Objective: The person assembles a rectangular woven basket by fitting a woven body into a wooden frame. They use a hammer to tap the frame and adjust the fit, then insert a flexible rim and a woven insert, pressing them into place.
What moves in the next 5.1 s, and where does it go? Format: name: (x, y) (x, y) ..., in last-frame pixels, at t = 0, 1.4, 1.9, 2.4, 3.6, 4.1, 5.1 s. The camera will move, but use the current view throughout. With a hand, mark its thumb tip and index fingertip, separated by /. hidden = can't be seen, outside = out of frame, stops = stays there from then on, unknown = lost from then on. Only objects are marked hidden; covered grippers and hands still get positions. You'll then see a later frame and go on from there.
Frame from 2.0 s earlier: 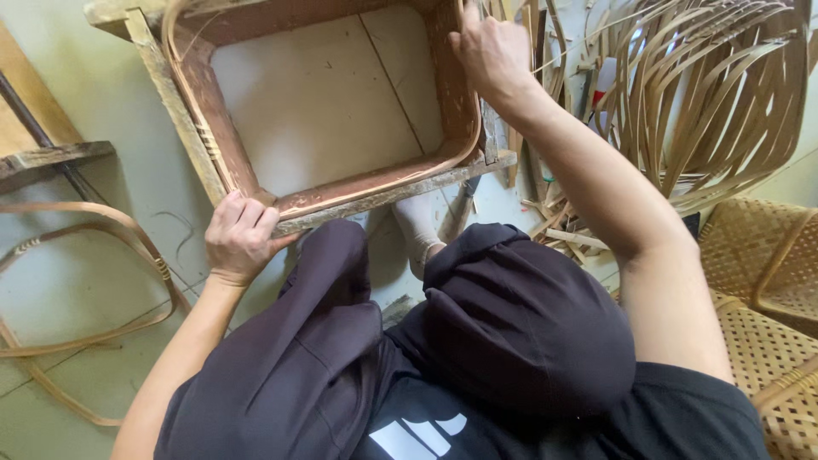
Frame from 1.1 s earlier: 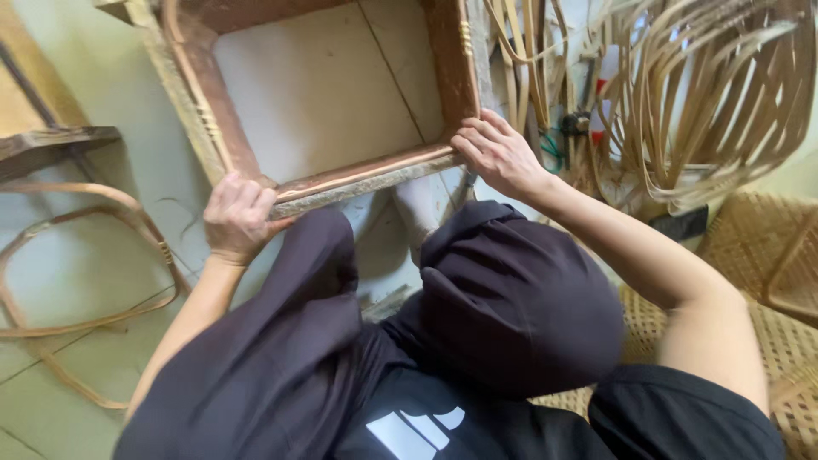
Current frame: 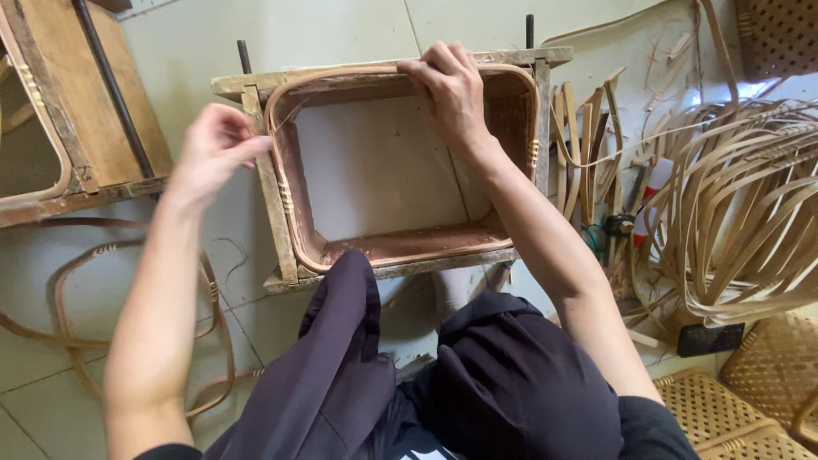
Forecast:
smaller rattan rim hoop: (403, 166) (387, 158) (380, 167) (378, 169) (388, 174) (387, 181) (405, 167)
left hand: (267, 141)/(251, 122) (395, 89)/(390, 81) (400, 124)/(384, 116) (391, 113)/(380, 95) (410, 112)/(404, 71) (297, 315)/(307, 280) (286, 99)/(274, 47)
right hand: (413, 76)/(403, 67) (463, 117)/(474, 70) (530, 151)/(544, 101) (516, 155)/(528, 106) (385, 273)/(395, 262) (414, 294)/(386, 267) (497, 264)/(498, 246)

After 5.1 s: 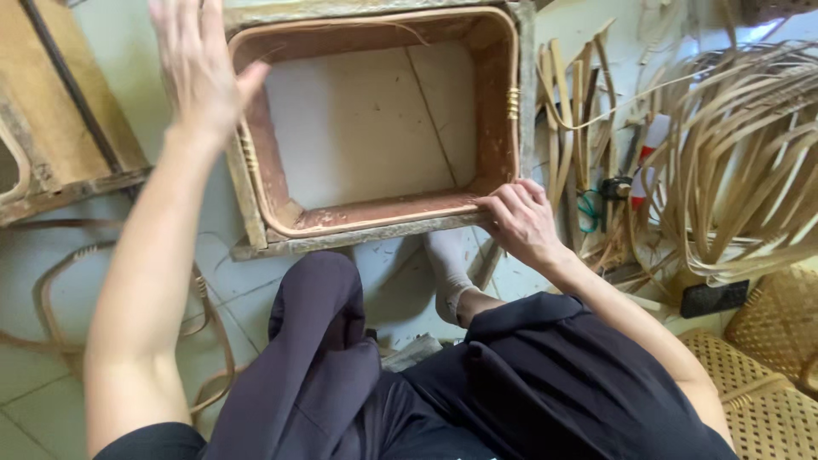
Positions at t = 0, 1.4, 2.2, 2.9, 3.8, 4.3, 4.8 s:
rectangular wooden mold frame: (377, 121) (352, 85) (334, 102) (371, 93) (356, 111) (334, 116) (337, 125)
smaller rattan rim hoop: (377, 121) hidden (354, 105) (368, 103) (361, 119) (347, 113) (342, 126)
wooden-handled hammer: hidden hidden hidden hidden (575, 158) (609, 204) (571, 196)
bunch of loose bamboo strips: (573, 115) hidden (574, 81) (599, 108) (606, 122) stops
left hand: (240, 51)/outside (132, 116)/(136, 115) (189, 104)/(181, 79) (437, 210)/(471, 176) (442, 217)/(471, 183) (442, 222)/(478, 179) (451, 223)/(478, 181)
right hand: (481, 218)/(480, 198) (560, 85)/(561, 76) (536, 114)/(540, 98) (539, 164)/(564, 138) (557, 154)/(571, 125) (527, 184)/(518, 166) (546, 205)/(543, 171)

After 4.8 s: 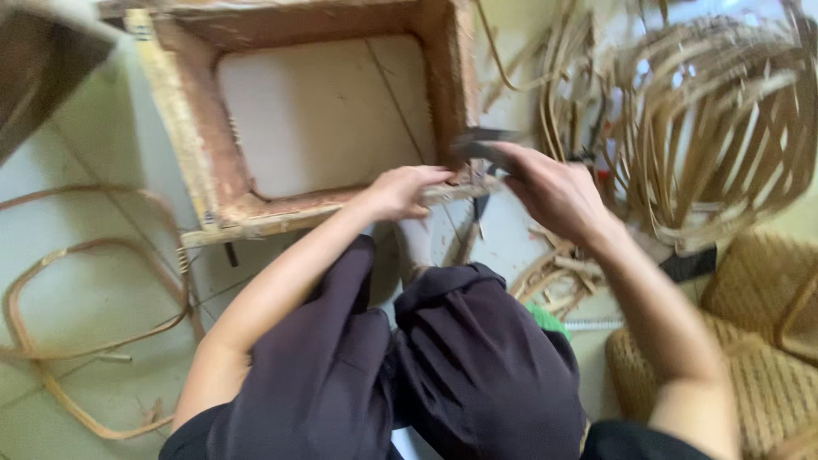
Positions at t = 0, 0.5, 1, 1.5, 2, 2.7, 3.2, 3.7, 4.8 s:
rectangular wooden mold frame: (313, 112) (328, 104) stops
smaller rattan rim hoop: (322, 118) (340, 120) stops
larger rattan rim hoop: (77, 272) (72, 249) (19, 140) (272, 81) (370, 57) (336, 67) (352, 83) (328, 91) (330, 103)
wooden-handled hammer: (530, 169) (535, 216) (529, 234) stops
left hand: (428, 209)/(453, 168) (188, 284)/(163, 271) (209, 250)/(209, 238) (323, 230)/(331, 211) (241, 186)/(218, 145) (276, 227)/(255, 195) (298, 229)/(268, 209) (288, 227)/(261, 211) (295, 242)/(274, 226)
right hand: (513, 184)/(508, 150) (526, 224)/(550, 205) (520, 118)/(516, 104) (470, 6)/(430, 24) (412, 196)/(406, 186) (381, 192)/(367, 182) (462, 156)/(479, 119) (461, 171)/(486, 125) (447, 160)/(429, 138)

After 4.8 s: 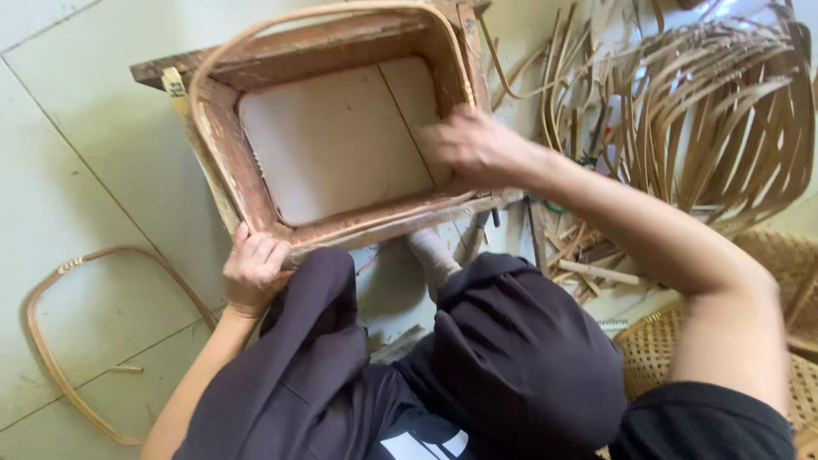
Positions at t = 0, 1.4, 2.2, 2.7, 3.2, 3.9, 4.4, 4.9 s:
larger rattan rim hoop: (335, 121) (339, 126) (344, 120) (338, 124) (339, 129) (327, 124) (338, 134) (301, 130)
left hand: (307, 257)/(285, 243) (214, 149)/(197, 148) (284, 97)/(279, 65) (327, 72)/(316, 70) (326, 93)/(315, 85) (335, 61)/(320, 22) (377, 62)/(339, 17) (322, 180)/(300, 134)
right hand: (451, 169)/(432, 149) (342, 61)/(326, 55) (354, 58)/(334, 47) (479, 60)/outside (464, 56)/(453, 2) (453, 213)/(446, 181) (361, 230)/(365, 220) (379, 240)/(356, 197)

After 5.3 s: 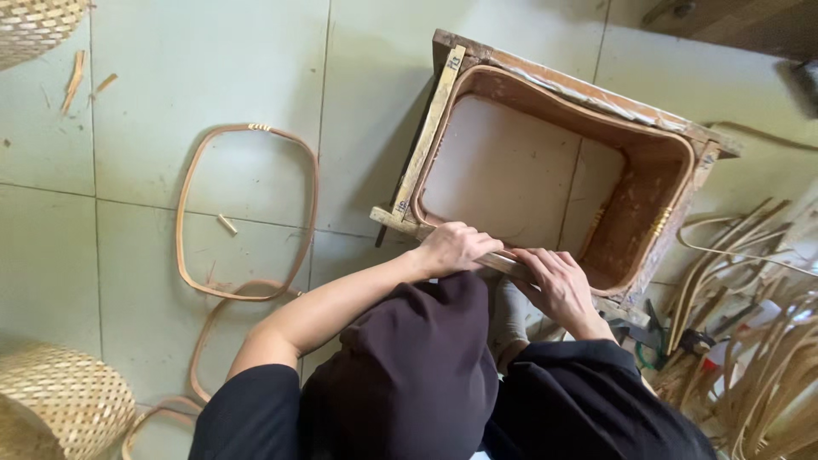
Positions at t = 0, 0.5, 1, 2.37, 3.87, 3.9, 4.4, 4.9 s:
woven bamboo basket sleeve: (58, 406) hidden hidden (557, 194) (631, 175) (618, 177) (644, 185) (634, 182)
left hand: (484, 266)/(498, 245) (394, 231)/(390, 212) (159, 282)/(114, 273) (398, 178)/(403, 189) (525, 221)/(540, 221) (535, 208)/(551, 207) (577, 146)/(609, 123) (579, 140)/(600, 119)
right hand: (515, 283)/(514, 249) (532, 300)/(546, 261) (596, 293)/(600, 276) (603, 280)/(596, 273) (665, 137)/(662, 124) (665, 137)/(662, 124) (603, 181)/(629, 165) (614, 180)/(625, 165)

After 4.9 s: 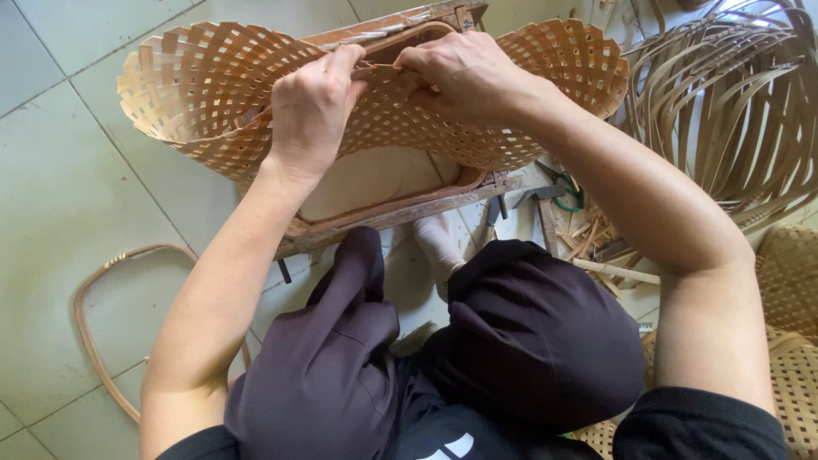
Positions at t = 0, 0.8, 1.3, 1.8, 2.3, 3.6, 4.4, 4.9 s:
woven bamboo basket sleeve: (373, 100) (264, 143) (350, 138) (367, 142) (355, 143) (341, 144) (342, 154) (350, 143)
right hand: (414, 99)/(414, 80) (337, 130)/(315, 120) (400, 124)/(383, 109) (384, 132)/(385, 137) (360, 145)/(362, 146) (449, 132)/(447, 122) (435, 69)/(444, 16) unknown

